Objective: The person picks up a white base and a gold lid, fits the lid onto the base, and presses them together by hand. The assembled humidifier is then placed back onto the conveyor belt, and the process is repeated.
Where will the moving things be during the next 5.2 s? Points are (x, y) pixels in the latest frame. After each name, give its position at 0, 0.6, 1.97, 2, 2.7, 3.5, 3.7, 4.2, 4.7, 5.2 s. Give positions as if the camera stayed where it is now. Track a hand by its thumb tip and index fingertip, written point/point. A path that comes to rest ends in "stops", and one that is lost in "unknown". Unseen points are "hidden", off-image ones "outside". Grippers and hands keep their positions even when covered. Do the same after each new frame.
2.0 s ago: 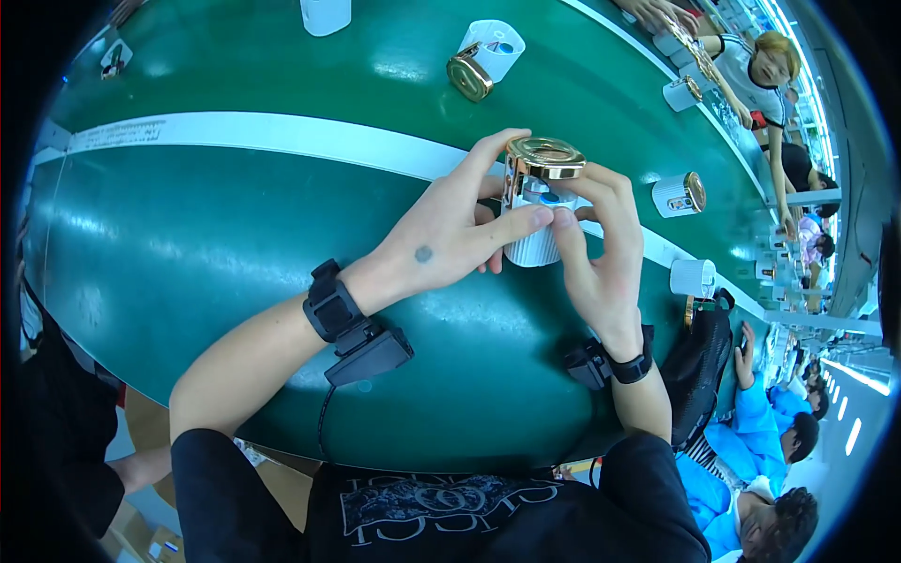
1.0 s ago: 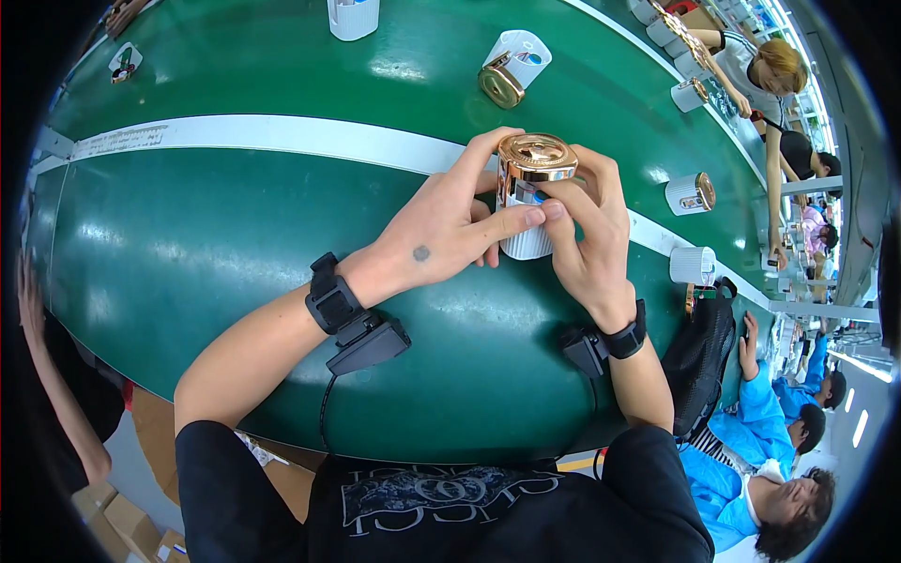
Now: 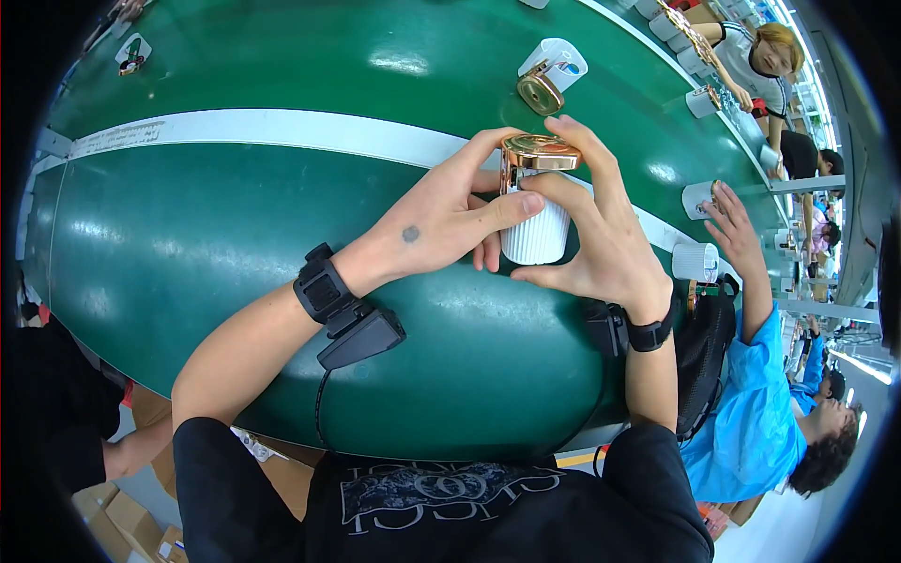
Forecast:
white humidifier with gold lid: (536, 200) (551, 209) (427, 108) (415, 88) (622, 145) stops
white humidifier with gold lid: (552, 73) (552, 73) (552, 73) (552, 73) (565, 158) (535, 202) (533, 203) (523, 187) (523, 204) (524, 197)
left hand: (539, 197)/(524, 141) (545, 278)/(541, 130) (467, 128)/(445, 67) (447, 107)/(420, 43) (528, 210)/(517, 108) (526, 251)/(541, 167) (539, 248)/(547, 172) (535, 211)/(532, 186) (523, 217)/(528, 168) (543, 246)/(530, 170)
right hand: (517, 264)/(528, 179) (515, 298)/(559, 171) (585, 128)/(618, 103) (601, 122)/(636, 104) (635, 125)/(600, 129) (605, 135)/(566, 145) (610, 137)/(563, 143) (592, 148)/(548, 132) (522, 236)/(540, 170) (551, 209)/(553, 151)

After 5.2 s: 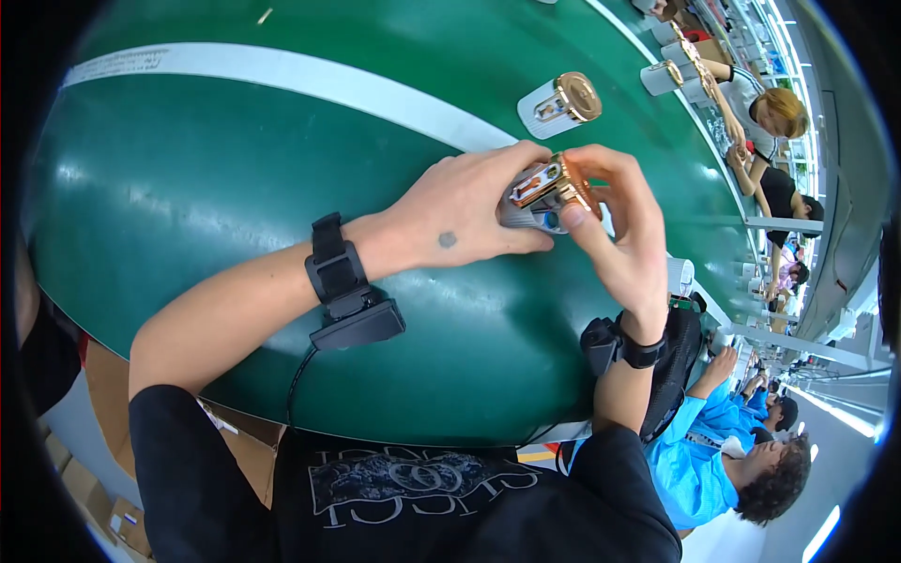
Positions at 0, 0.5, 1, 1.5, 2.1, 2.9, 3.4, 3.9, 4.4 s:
white humidifier with gold lid: (546, 194) (554, 198) (555, 196) (549, 197) (568, 155) (586, 110) (637, 142) stops
white humidifier with gold lid: hidden hidden hidden hidden hidden hidden outside (653, 143) (542, 163)
left hand: (545, 243)/(542, 169) (540, 243)/(538, 177) (548, 237)/(550, 166) (546, 238)/(543, 177) (535, 247)/(534, 207) (381, 0)/outside outside (432, 131)/(422, 82) (479, 198)/(491, 138)
right hand: (561, 209)/(571, 157) (569, 217)/(583, 161) (556, 225)/(575, 161) (549, 230)/(567, 169) (463, 148)/(477, 81) (560, 118)/(603, 85) (520, 125)/(573, 78) (458, 166)/(493, 126) (594, 109)/(544, 131)

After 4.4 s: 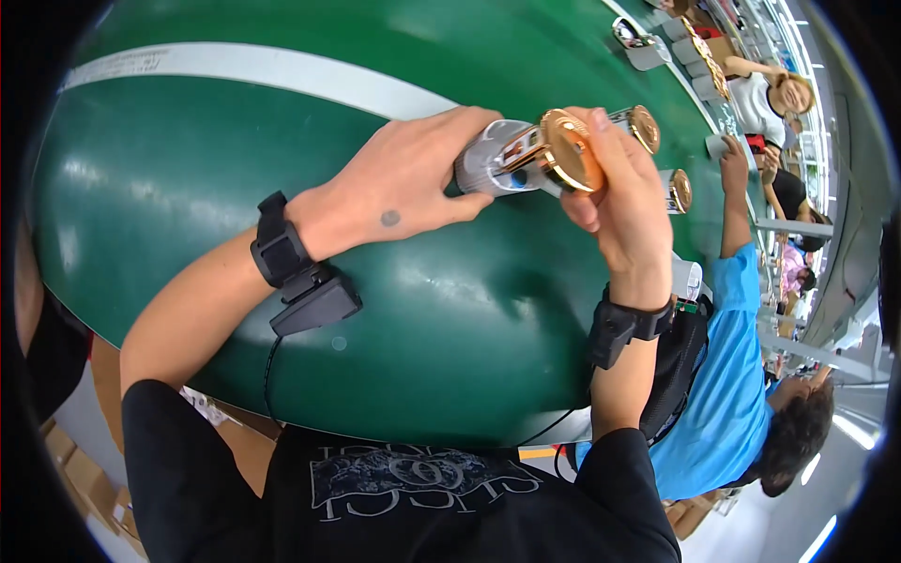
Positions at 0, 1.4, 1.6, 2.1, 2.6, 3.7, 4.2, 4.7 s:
white humidifier with gold lid: (527, 156) (480, 159) (487, 160) (497, 167) (500, 171) (491, 175) (491, 180) (464, 175)
left hand: (478, 192)/(491, 130) (494, 159)/(512, 146) (506, 176)/(518, 141) (518, 208)/(507, 143) (528, 200)/(513, 146) (520, 202)/(514, 140) (515, 211)/(517, 146) (507, 211)/(492, 179)
right hand: (599, 100)/(546, 123) (506, 171)/(511, 111) (516, 176)/(520, 111) (578, 163)/(565, 94) (578, 175)/(568, 100) (564, 188)/(544, 119) (526, 171)/(515, 106) (452, 122)/(459, 85)

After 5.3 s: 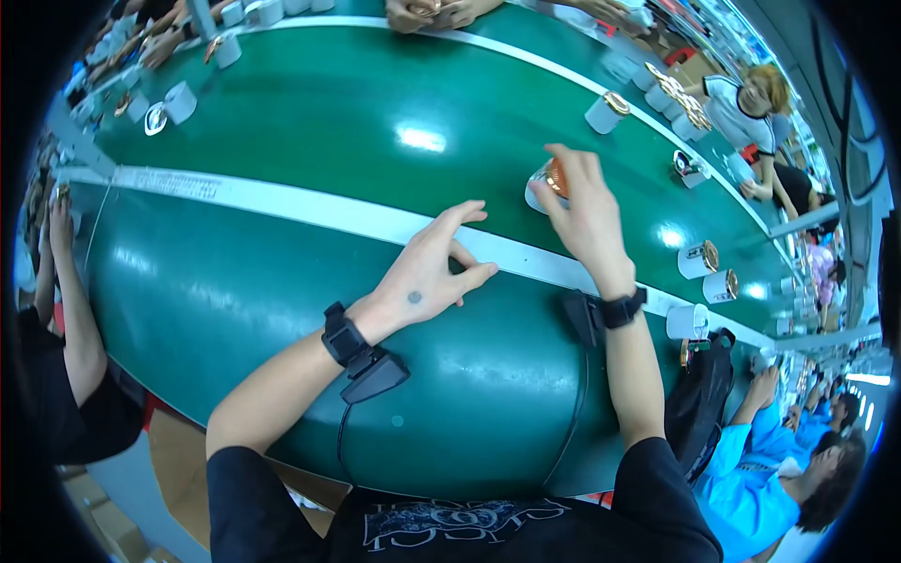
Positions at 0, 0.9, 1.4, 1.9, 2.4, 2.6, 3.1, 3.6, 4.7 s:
white humidifier with gold lid: (548, 187) (603, 216) stops
white humidifier with gold lid: (690, 169) (701, 175) (683, 129) (507, 238) (501, 254) (497, 263) (510, 274) (499, 266) (496, 273)
left hand: (486, 267)/(480, 211) (483, 272)/(484, 242) (482, 272)/(485, 241) (509, 290)/(490, 213) (508, 297)/(489, 233) (508, 303)/(474, 248) (501, 310)/(481, 256) (509, 308)/(487, 244) (499, 264)/(499, 258)
right hand: (536, 191)/(552, 150) (665, 184)/(673, 177) (722, 116)/(721, 104) (596, 175)/(566, 149) (584, 203)/(547, 176) (552, 240)/(529, 214) (552, 308)/(543, 236) (554, 251)/(525, 230) (519, 256)/(523, 233)

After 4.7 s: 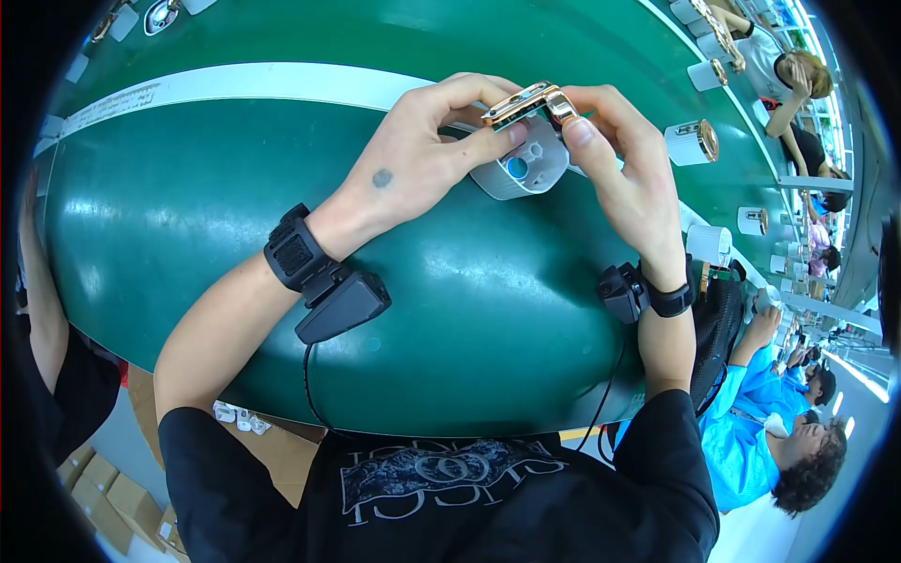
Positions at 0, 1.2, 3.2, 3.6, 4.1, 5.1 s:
white humidifier with gold lid: (524, 144) (536, 164) (531, 177) (552, 175) (546, 174) (536, 184)
left hand: (525, 133)/(522, 127) (549, 223)/(527, 143) (539, 233)/(536, 150) (542, 227)/(536, 148) (543, 220)/(537, 141) (548, 229)/(532, 156)
right hand: (555, 125)/(554, 102) (560, 169)/(589, 125) (551, 193)/(567, 131) (579, 194)/(610, 135) (563, 185)/(602, 130) (536, 144)/(558, 50)

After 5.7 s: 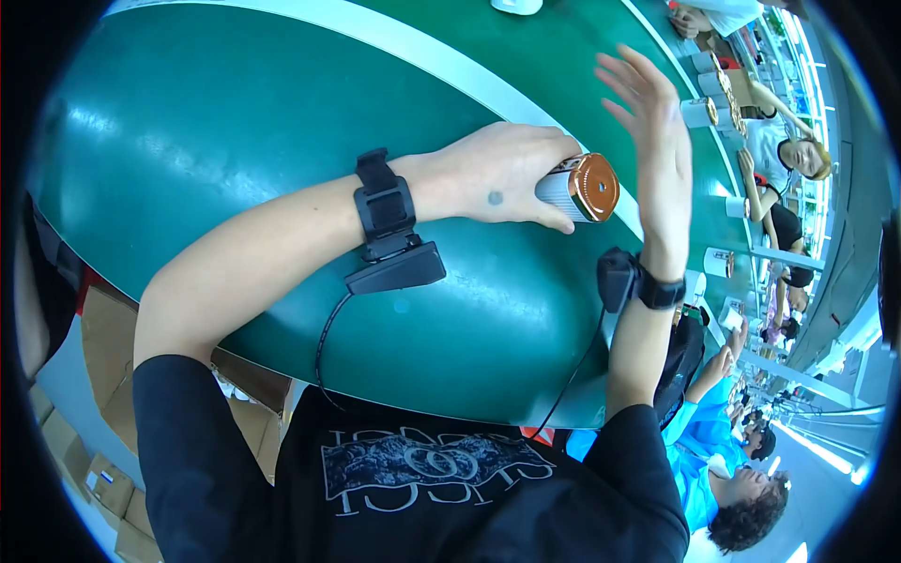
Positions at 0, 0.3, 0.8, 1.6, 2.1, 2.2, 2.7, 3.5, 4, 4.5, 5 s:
white humidifier with gold lid: (580, 189) (582, 160) (631, 139) (708, 168) hidden hidden hidden hidden hidden hidden hidden
white humidifier with gold lid: hidden hidden outside (567, 132) (577, 169) stops
left hand: (567, 225)/(569, 168) (568, 195)/(577, 136) outside (542, 162)/(534, 83) (545, 221)/(549, 157) (551, 217)/(560, 149) (547, 211)/(563, 147) (573, 204)/(581, 175) (575, 193)/(572, 165) (567, 225)/(565, 166) (568, 212)/(572, 155)
right hand: (632, 108)/(603, 56) (574, 175)/(598, 105) (616, 142)/(648, 107) (621, 170)/(665, 107) (590, 202)/(603, 126) (603, 210)/(611, 131) (571, 192)/(609, 122) (597, 194)/(611, 124) (577, 212)/(611, 128) (595, 200)/(618, 120) (614, 189)/(620, 127)

